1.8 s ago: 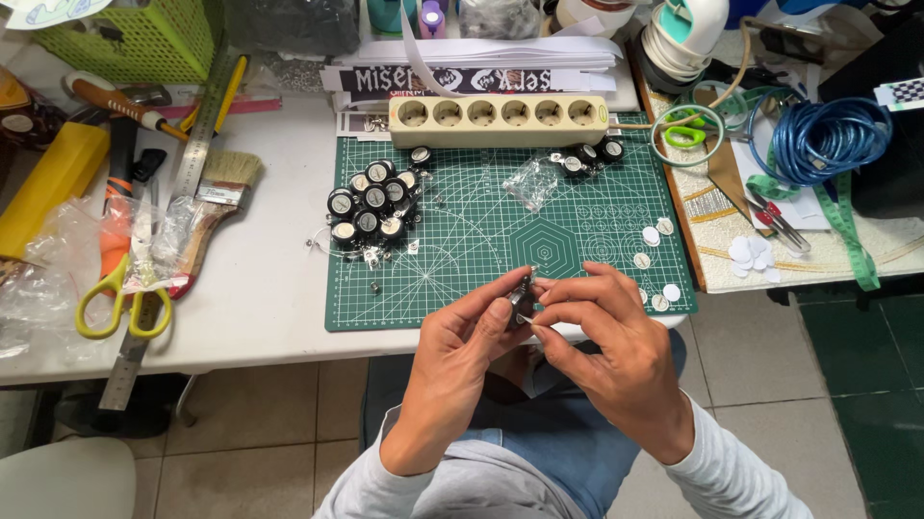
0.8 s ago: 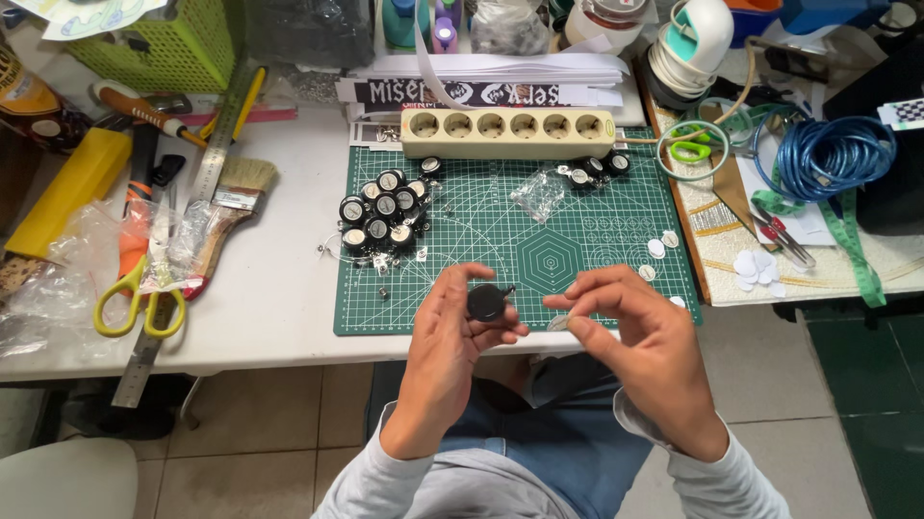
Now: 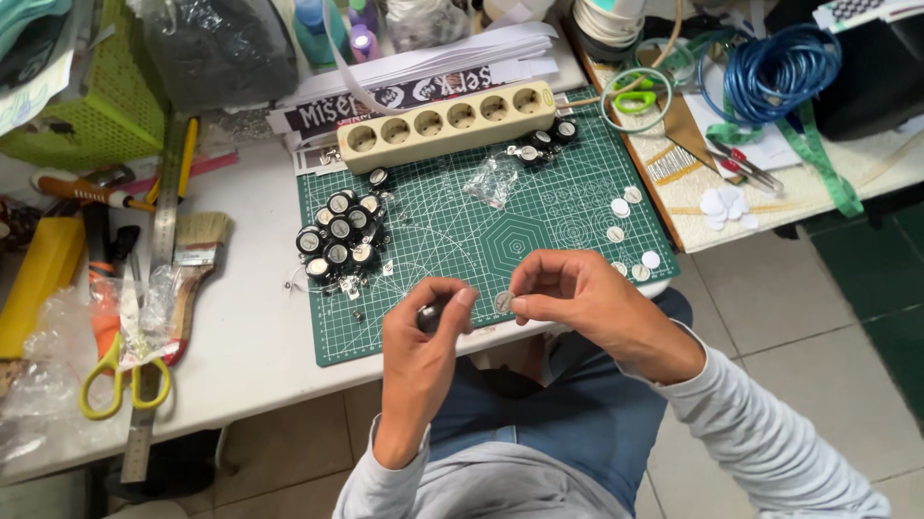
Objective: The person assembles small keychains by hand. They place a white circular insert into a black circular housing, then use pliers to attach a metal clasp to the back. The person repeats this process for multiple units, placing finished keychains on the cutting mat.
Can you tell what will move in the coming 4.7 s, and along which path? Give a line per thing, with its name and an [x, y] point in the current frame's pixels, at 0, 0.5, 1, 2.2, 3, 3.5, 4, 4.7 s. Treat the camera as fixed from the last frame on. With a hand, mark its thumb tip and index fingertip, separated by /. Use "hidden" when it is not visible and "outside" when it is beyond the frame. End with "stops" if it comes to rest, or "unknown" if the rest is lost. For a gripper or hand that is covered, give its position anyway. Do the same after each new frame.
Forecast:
black round keychain housing: [429, 316] [449, 319] [451, 319] [440, 313] [463, 292] [469, 297] [475, 291] [462, 272]
white circular insert: [504, 301] [504, 304] [504, 303] [495, 285] [517, 286] [530, 288] [511, 286] [494, 268]
left hand: [467, 293]/[473, 301] [495, 301]/[490, 304] [493, 300]/[487, 306] [477, 291]/[487, 293] [436, 287]/[465, 265] [443, 293]/[468, 265] [456, 289]/[465, 262] [443, 285]/[449, 248]
right hand: [517, 308]/[514, 303] [516, 309]/[515, 301] [519, 308]/[525, 272] [510, 281]/[512, 243] [532, 279]/[526, 246] [546, 283]/[542, 244] [530, 285]/[526, 238] [514, 263]/[514, 214]

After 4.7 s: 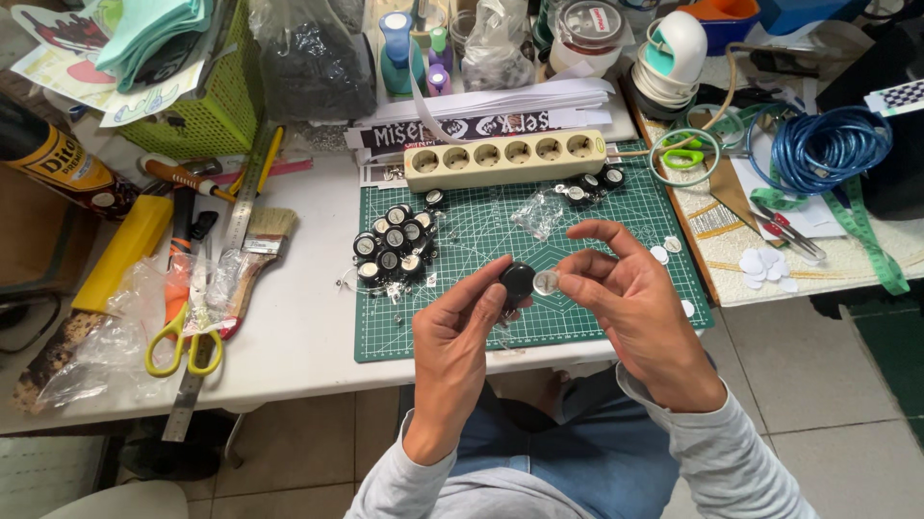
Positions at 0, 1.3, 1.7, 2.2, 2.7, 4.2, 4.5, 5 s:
white circular insert: [546, 283] [528, 288] stops
left hand: [498, 290]/[507, 258] [506, 291]/[512, 261] [516, 299]/[510, 262] stops
right hand: [566, 279]/[569, 235] [552, 282]/[562, 239] [552, 285]/[562, 240] [550, 286]/[563, 241] stops

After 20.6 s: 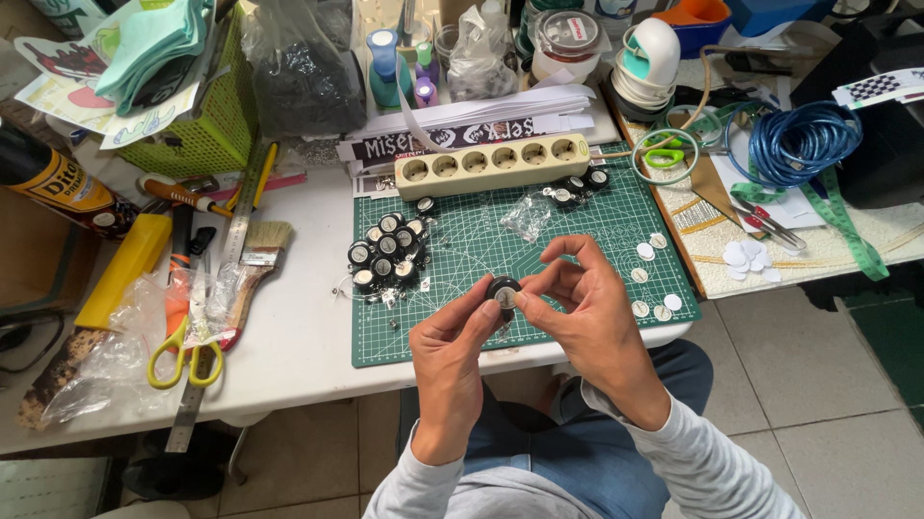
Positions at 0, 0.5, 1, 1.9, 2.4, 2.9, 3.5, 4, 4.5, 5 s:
left hand: [490, 307]/[489, 280] [493, 307]/[488, 278] [485, 303]/[482, 276] [500, 308]/[492, 281] [485, 294]/[485, 279] [491, 285]/[493, 263] [496, 293]/[493, 269] [496, 293]/[495, 275] [489, 285]/[494, 273] [489, 283]/[494, 270]
right hand: [519, 300]/[542, 261] [518, 300]/[540, 260] [526, 292]/[543, 257] [510, 294]/[502, 283] [511, 295]/[492, 274] [513, 276]/[499, 263] [504, 293]/[497, 268] [505, 288]/[499, 273] stops

